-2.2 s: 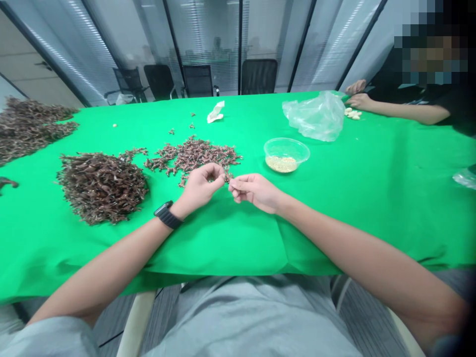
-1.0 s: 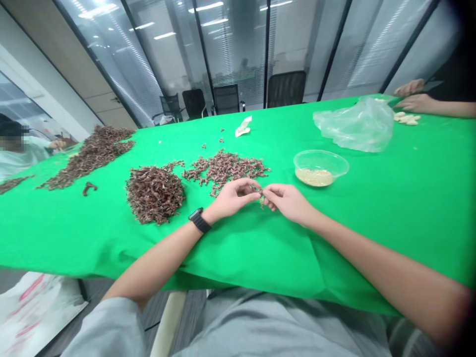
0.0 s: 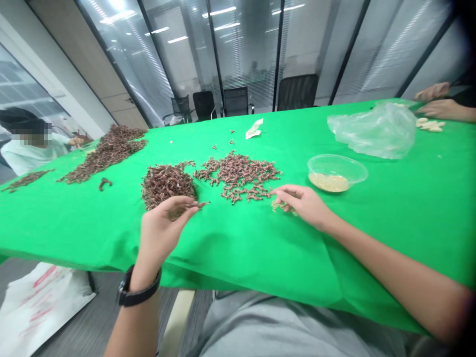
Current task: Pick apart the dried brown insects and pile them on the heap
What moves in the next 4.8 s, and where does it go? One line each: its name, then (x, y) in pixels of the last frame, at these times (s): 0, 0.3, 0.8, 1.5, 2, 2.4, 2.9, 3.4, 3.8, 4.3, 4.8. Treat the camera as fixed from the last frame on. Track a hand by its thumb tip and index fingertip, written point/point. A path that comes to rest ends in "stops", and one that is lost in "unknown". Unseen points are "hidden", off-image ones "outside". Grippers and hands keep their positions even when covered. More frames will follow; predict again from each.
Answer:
dried brown insect: (202, 204) (176, 215) hidden hidden hidden hidden hidden hidden hidden hidden hidden
left hand: (198, 210)/(195, 204) (174, 209)/(171, 208) (180, 202)/(172, 201) (180, 198)/(173, 196) (181, 198)/(173, 196) (182, 196)/(176, 196) (184, 193)/(180, 195) (182, 193)/(178, 194) (178, 192)/(177, 194) (179, 191)/(177, 193) (182, 195)/(179, 194)
right hand: (275, 192)/(273, 197) (275, 192)/(273, 200) (273, 195)/(274, 203) (273, 196)/(275, 205) stops

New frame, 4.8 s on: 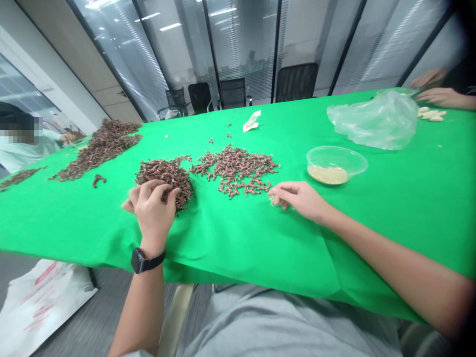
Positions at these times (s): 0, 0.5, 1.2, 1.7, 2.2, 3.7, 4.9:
left hand: (177, 190)/(174, 190) (177, 192)/(174, 188) (178, 193)/(174, 187) (175, 193)/(174, 188) (171, 191)/(165, 179) (265, 193)/(265, 189) (259, 173)/(253, 167)
right hand: (270, 191)/(272, 201) (269, 191)/(273, 202) (270, 191)/(271, 201) (269, 191)/(272, 201) (270, 191)/(272, 201) (282, 192)/(280, 191) (279, 188)/(279, 194)

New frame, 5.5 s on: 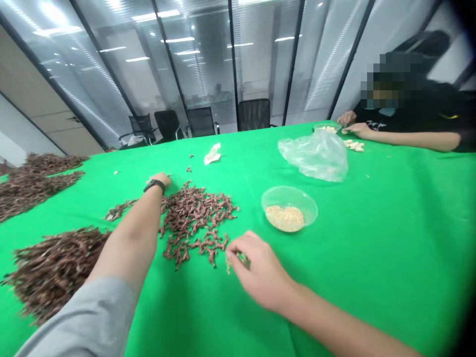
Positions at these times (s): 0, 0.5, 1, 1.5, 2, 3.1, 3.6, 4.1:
dried brown insect: (168, 178) (172, 173) (233, 204) (228, 252) (226, 262) (232, 266) (231, 265) (229, 263)
left hand: (180, 177)/(176, 173) (180, 172)/(175, 176) (233, 200)/(232, 196) (228, 250)/(225, 240) (227, 250)/(224, 247) (238, 264)/(237, 257) (235, 258)/(234, 255) (234, 255)/(231, 253)
right hand: (231, 254)/(228, 263) (232, 251)/(231, 260) (242, 226)/(241, 222) (234, 241)/(231, 236) (244, 257)/(243, 259) (232, 261)/(236, 250) (229, 258)/(235, 259) (230, 256)/(235, 258)

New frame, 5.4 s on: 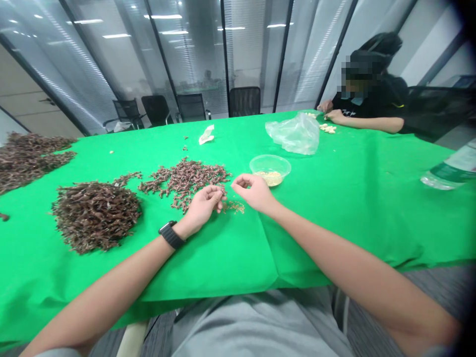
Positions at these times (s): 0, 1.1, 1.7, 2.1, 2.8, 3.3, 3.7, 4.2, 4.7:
left hand: (227, 191)/(223, 192) (230, 198)/(227, 199) (230, 199)/(229, 201) (229, 197)/(228, 199) (227, 192)/(227, 196) (227, 197)/(228, 197) (225, 194)/(229, 194) (227, 195)/(227, 200) (226, 197)/(227, 200)
right hand: (232, 186)/(233, 189) (229, 193)/(229, 196) stops

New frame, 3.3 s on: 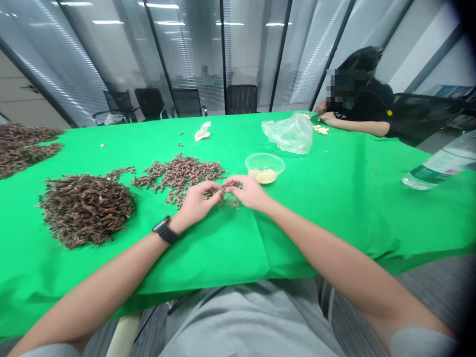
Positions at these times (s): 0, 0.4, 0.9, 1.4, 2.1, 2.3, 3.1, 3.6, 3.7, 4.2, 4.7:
right hand: (227, 190)/(222, 189) (226, 188)/(222, 187) (226, 190)/(222, 188) (225, 191)/(221, 189) (226, 190)/(222, 188) (226, 188)/(224, 185) (233, 207)/(231, 201) (228, 196)/(228, 197) (227, 195)/(227, 192) (221, 188)/(228, 190) (222, 188)/(227, 193)

